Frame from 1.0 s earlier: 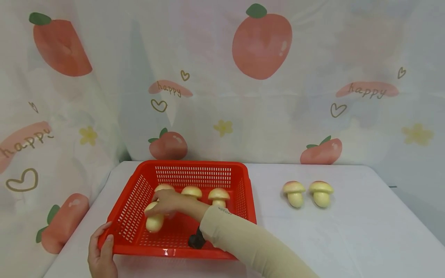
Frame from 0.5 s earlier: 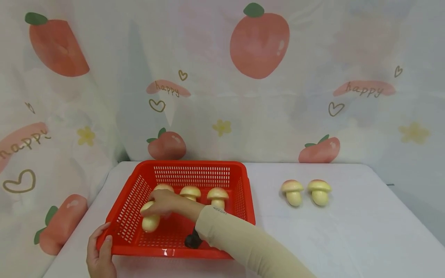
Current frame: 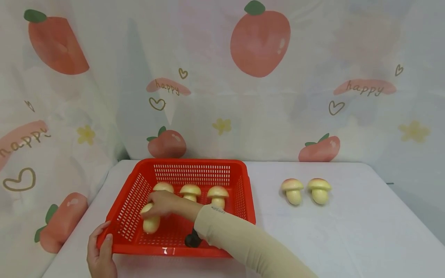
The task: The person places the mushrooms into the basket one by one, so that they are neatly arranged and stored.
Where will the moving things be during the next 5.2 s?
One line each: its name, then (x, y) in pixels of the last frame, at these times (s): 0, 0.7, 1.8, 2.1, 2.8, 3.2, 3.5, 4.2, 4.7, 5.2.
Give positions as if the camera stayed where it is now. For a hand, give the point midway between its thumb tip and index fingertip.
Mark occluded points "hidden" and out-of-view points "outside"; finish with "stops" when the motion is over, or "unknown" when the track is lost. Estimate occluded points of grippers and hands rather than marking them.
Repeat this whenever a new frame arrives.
right hand: (154, 211) (156, 216) (157, 220) (157, 221) (156, 222) (158, 219) (159, 213) (186, 191) (215, 174) (244, 167)

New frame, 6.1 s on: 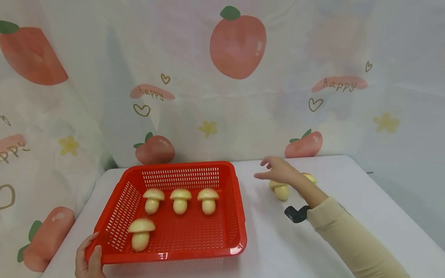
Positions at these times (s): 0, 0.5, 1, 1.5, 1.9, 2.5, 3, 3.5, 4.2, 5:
yellow toy mushroom: (280, 188) (280, 188) (280, 188) (279, 187) (278, 187) (279, 187) (279, 186) (273, 175) (259, 172) (235, 172)
right hand: (266, 170) (279, 175) (281, 179) (281, 182) (279, 183) (281, 182) (280, 181) (272, 169) (257, 166) (232, 167)

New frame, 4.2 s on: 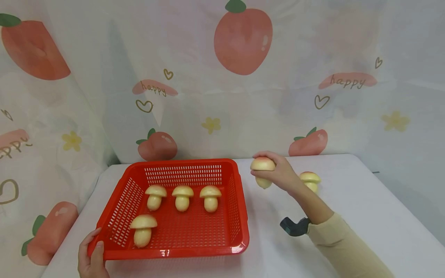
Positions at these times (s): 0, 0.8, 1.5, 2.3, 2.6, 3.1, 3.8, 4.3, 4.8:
yellow toy mushroom: (263, 171) (239, 170) (219, 170) (195, 176) (193, 179) (185, 193) (185, 216) (184, 222) (182, 222)
right hand: (260, 164) (235, 165) (215, 165) (192, 170) (190, 173) (184, 187) (185, 213) (186, 219) (185, 219)

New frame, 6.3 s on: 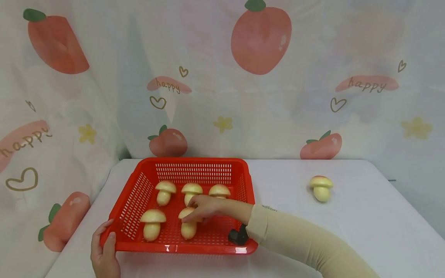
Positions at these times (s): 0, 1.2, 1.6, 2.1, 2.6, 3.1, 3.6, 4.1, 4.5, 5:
right hand: (194, 215) (223, 174) (249, 178) (272, 179) (303, 181) (325, 181) (339, 182) (340, 184) (334, 182) (327, 182)

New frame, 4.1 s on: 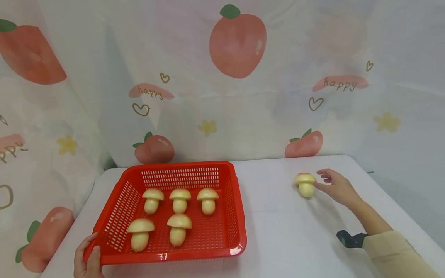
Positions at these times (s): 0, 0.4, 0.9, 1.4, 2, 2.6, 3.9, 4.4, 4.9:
yellow toy mushroom: (305, 185) (305, 185) (305, 185) (304, 184) (304, 184) (302, 184) (297, 177) (285, 179) (271, 182)
right hand: (322, 178) (316, 177) (311, 177) (309, 177) (307, 178) (305, 179) (298, 170) (286, 170) (271, 174)

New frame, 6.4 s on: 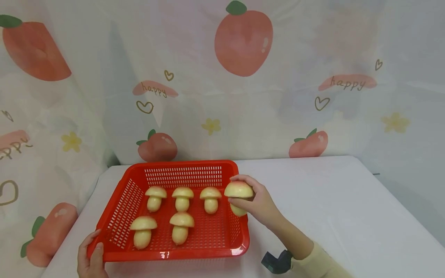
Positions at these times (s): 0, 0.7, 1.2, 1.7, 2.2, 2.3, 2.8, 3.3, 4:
yellow toy mushroom: (239, 197) (219, 208) (214, 211) (212, 212) (211, 216) (211, 217) (210, 223) (211, 226) (211, 228)
right hand: (237, 189) (218, 200) (214, 205) (211, 207) (210, 211) (210, 213) (210, 218) (210, 221) (211, 224)

